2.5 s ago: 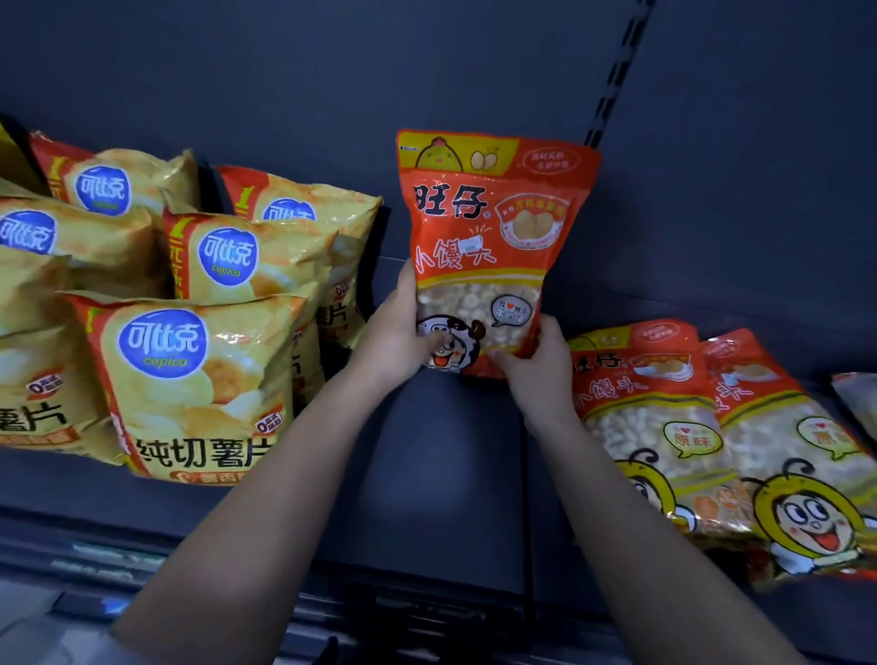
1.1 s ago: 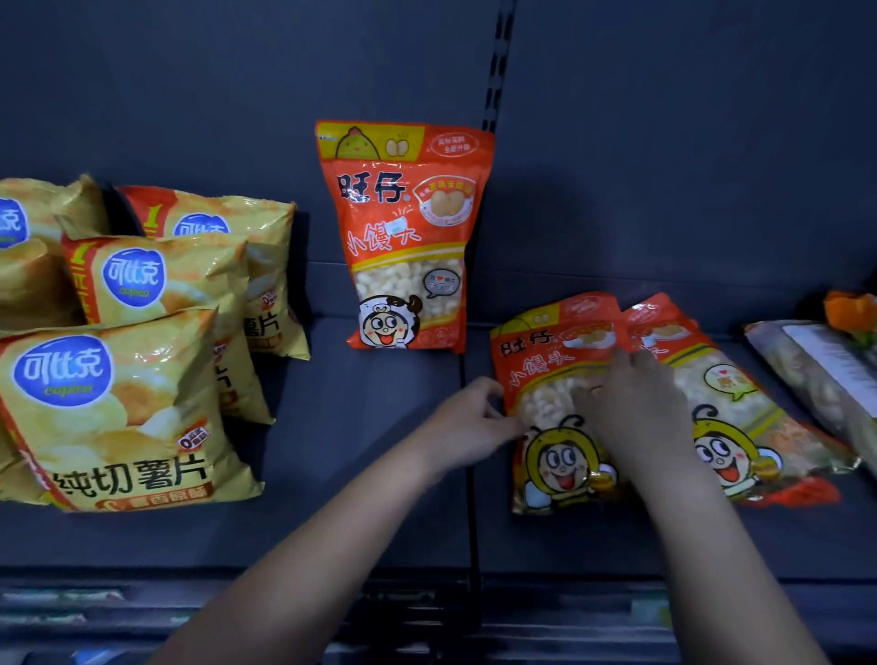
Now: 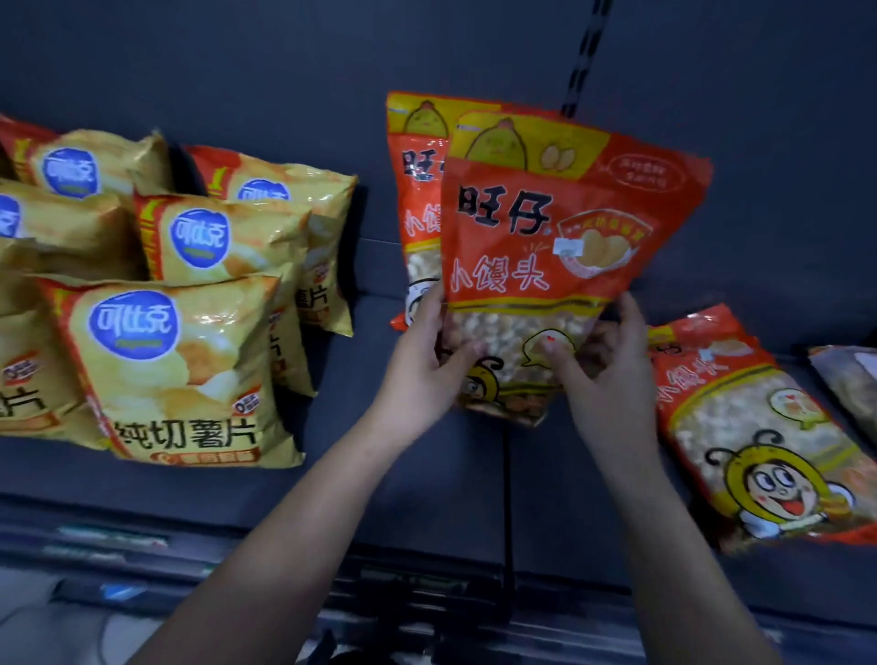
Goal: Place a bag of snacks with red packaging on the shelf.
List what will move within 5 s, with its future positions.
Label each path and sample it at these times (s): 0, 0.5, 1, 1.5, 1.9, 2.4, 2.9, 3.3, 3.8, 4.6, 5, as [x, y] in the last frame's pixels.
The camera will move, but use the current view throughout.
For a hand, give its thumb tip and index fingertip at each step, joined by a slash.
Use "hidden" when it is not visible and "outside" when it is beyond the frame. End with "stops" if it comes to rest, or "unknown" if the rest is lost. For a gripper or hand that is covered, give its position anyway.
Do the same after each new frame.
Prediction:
red mini bun pouch with bee mascot: [537, 267] [476, 276] [470, 254] [463, 248] [480, 142] stops
red mini bun pouch with bee mascot: [747, 432] [747, 432] [747, 432] [747, 432] [747, 432] [758, 418] [766, 422] [770, 355] [456, 276] stops
left hand: [485, 340]/[468, 279] [441, 363]/[428, 318] [442, 344]/[418, 310] [427, 347]/[403, 310] [437, 374]/[423, 360] [722, 478]/[666, 432] [751, 463]/[726, 446] [680, 416]/[698, 365] [403, 340]/[411, 313] [419, 340]/[416, 342] [502, 383]/[507, 373]
right hand: [545, 339]/[610, 276] [488, 356]/[525, 298] [481, 370]/[491, 333] [477, 363]/[487, 332] [518, 381]/[533, 334] [749, 429]/[794, 413] [763, 416]/[850, 402] [743, 390]/[754, 390] [469, 332]/[486, 318] [463, 386]/[482, 346] [593, 390]/[614, 351]

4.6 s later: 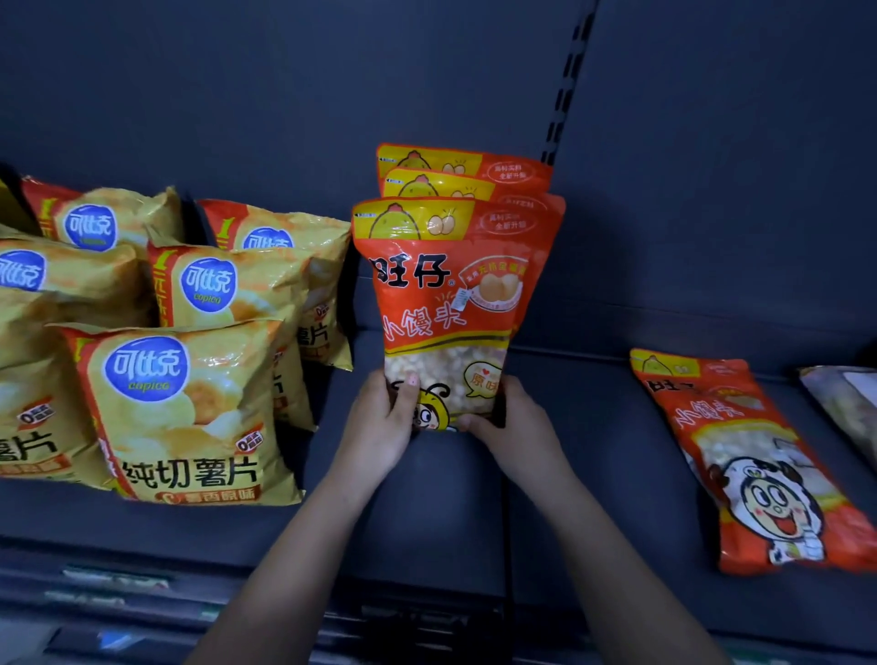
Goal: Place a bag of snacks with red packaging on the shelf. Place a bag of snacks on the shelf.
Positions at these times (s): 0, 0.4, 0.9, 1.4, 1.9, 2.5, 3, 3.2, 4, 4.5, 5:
red mini bun pouch with bee mascot: [448, 313] [448, 208] stops
red mini bun pouch with cow mascot: [747, 459] [747, 459] [743, 455] [743, 465] [671, 333] [452, 351] [451, 342] [450, 341] [452, 340] [421, 337] [421, 337]
left hand: [415, 373]/[412, 374] [495, 413]/[500, 403] [721, 494]/[686, 468] [740, 471]/[713, 465] [607, 425]/[606, 378] [425, 455]/[407, 398] [424, 463]/[396, 387] [408, 457]/[387, 379] [388, 454]/[392, 388] [433, 458]/[385, 456] [714, 605]/[734, 532]
right hand: [459, 416]/[476, 377] [586, 417]/[604, 378] [760, 467]/[801, 460] [742, 471]/[746, 481] [647, 392]/[665, 377] [449, 435]/[482, 403] [469, 466]/[492, 421] [473, 471]/[492, 410] [457, 462]/[484, 404] [618, 522]/[643, 452] outside

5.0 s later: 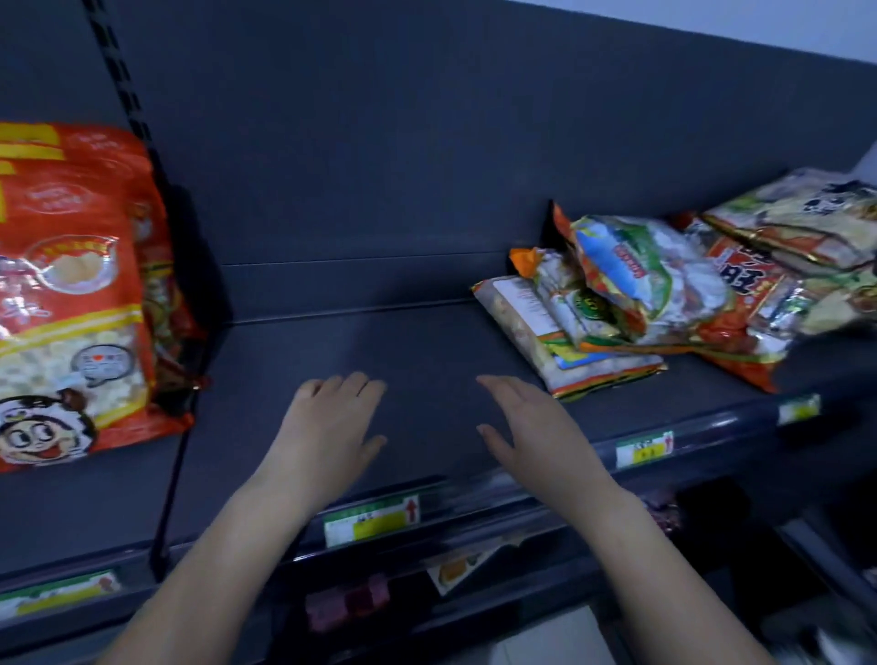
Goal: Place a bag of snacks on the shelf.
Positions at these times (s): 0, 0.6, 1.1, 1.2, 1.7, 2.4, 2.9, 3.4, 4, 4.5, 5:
red snow rice cracker bag: [651, 281] [651, 281] [630, 279] [629, 278] [638, 264] [629, 229] [595, 254] [679, 244] [724, 205] [715, 237] [619, 299]
orange and white senbei cracker bag: [565, 302] [565, 302] [565, 302] [565, 302] [565, 302] [565, 302] [565, 302] [565, 302] [565, 302] [565, 302] [600, 298]
left hand: [364, 474]/[366, 410] [488, 390]/[491, 341] [569, 342]/[585, 280] [578, 321]/[598, 270] [664, 241]/[663, 244] [637, 202]/[599, 212] [594, 226]/[575, 232] [692, 208]/[629, 204] [709, 257]/[663, 212] [693, 270]/[654, 228] [607, 286]/[566, 249]
right hand: [475, 416]/[473, 365] [588, 345]/[584, 302] [623, 340]/[652, 271] [628, 333]/[650, 270] [680, 296]/[701, 240] [751, 177]/[732, 177] [685, 236]/[671, 223] [764, 232]/[769, 225] [789, 201]/[825, 189] [732, 259]/[782, 255] [728, 250]/[764, 210]

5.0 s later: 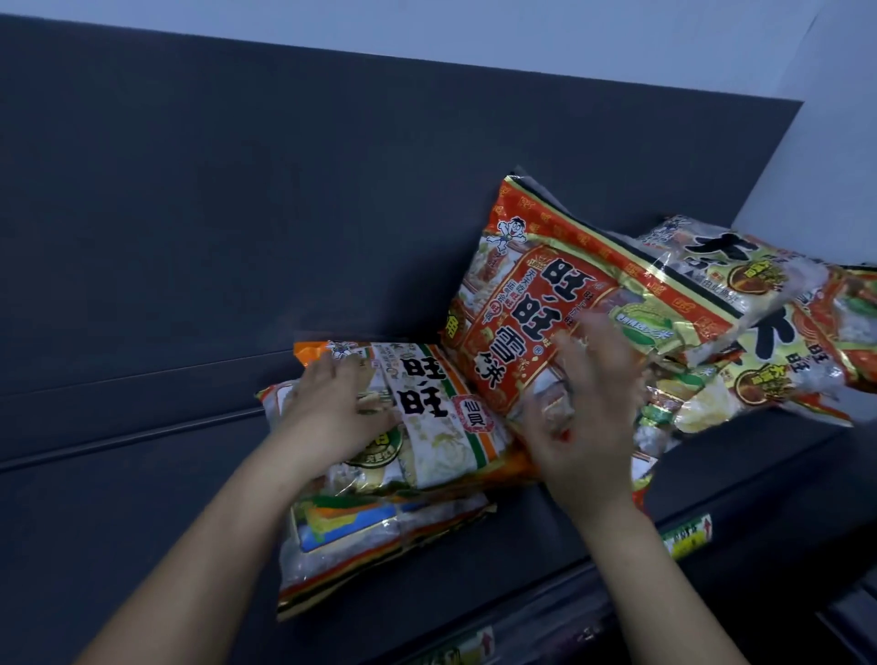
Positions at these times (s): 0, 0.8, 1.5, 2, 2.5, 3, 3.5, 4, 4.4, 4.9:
orange and white senbei cracker bag: [404, 418] [363, 409] [182, 423] outside outside outside outside stops
white and yellow big snow cracker bag: [363, 528] [363, 528] [363, 528] [363, 528] [363, 528] [363, 528] [363, 528] [339, 475] [346, 459] [324, 500]
left hand: [401, 408]/[361, 351] [360, 396]/[341, 373] [88, 467]/[73, 412] outside outside outside outside [238, 551]/[260, 451] [243, 495]/[255, 434] [248, 423]/[239, 424]
right hand: [519, 379]/[556, 323] [424, 507]/[442, 390] [313, 437]/[329, 394] [48, 488]/[81, 430] [24, 455]/[57, 409] [39, 431]/[69, 394] [69, 462]/[115, 401] [349, 471]/[378, 427] [382, 419]/[388, 417] [339, 439]/[375, 385]

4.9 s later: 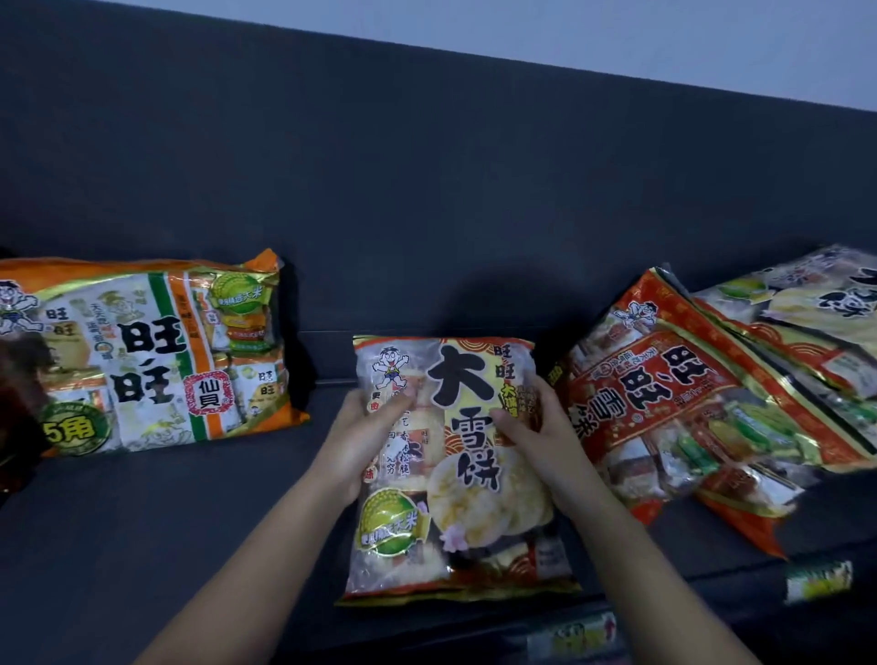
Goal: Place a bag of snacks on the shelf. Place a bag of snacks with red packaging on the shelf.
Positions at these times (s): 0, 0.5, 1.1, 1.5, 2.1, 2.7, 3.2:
red snow rice cracker bag: [692, 398] [692, 398] [692, 398] [674, 403] [695, 392] [533, 418] [513, 434]
white and yellow big snow cracker bag: [452, 466] [462, 488] [530, 532] stops
left hand: [417, 382]/[397, 384] [460, 445]/[400, 390] [488, 435]/[437, 385] [644, 408]/[580, 357] [671, 367]/[617, 333] [531, 360]/[481, 314] [517, 381]/[489, 335]
right hand: [490, 410]/[517, 368] [479, 435]/[497, 395] [615, 478]/[618, 467] [664, 447]/[721, 430] [691, 434]/[737, 407] [546, 443]/[560, 441] [584, 490]/[564, 470]

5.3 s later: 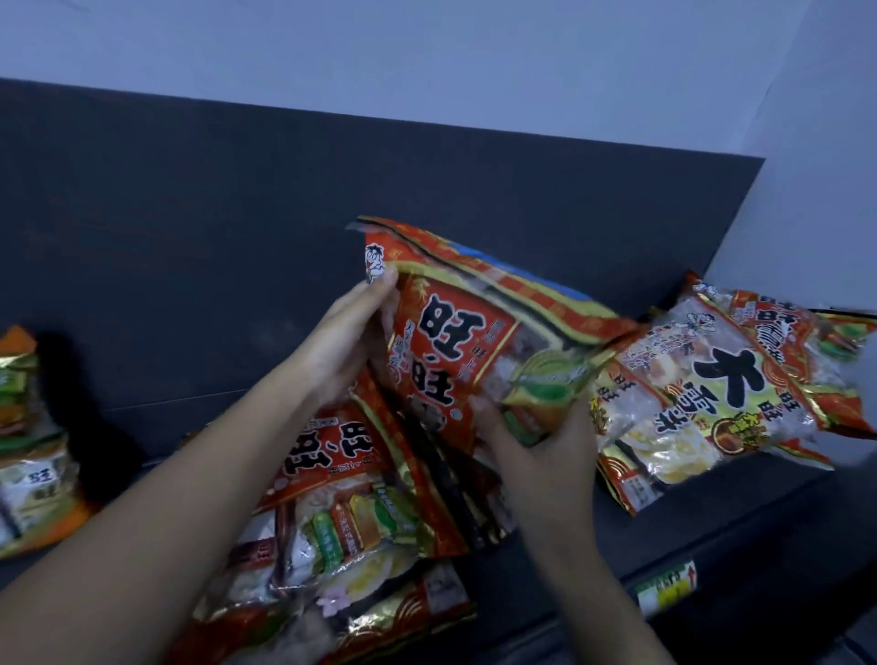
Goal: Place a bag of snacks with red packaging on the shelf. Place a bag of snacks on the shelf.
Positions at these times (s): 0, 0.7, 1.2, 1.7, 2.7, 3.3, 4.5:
red snow rice cracker bag: [480, 357] [310, 344] [300, 393] [333, 392] stops
white and yellow big snow cracker bag: [656, 326] [656, 326] [656, 326] [656, 326] [516, 426] [463, 360] [456, 399]
left hand: [405, 268]/[427, 290] [251, 286]/[239, 278] [247, 341]/[213, 346] [412, 295]/[335, 210] [558, 468]/[523, 376] [477, 300]/[482, 275] [664, 392]/[638, 329]
right hand: [466, 395]/[519, 357] [373, 288]/[374, 302] [343, 341]/[342, 359] [491, 316]/[500, 320] [547, 427]/[557, 417] [478, 404]/[493, 368] [717, 402]/[770, 399]

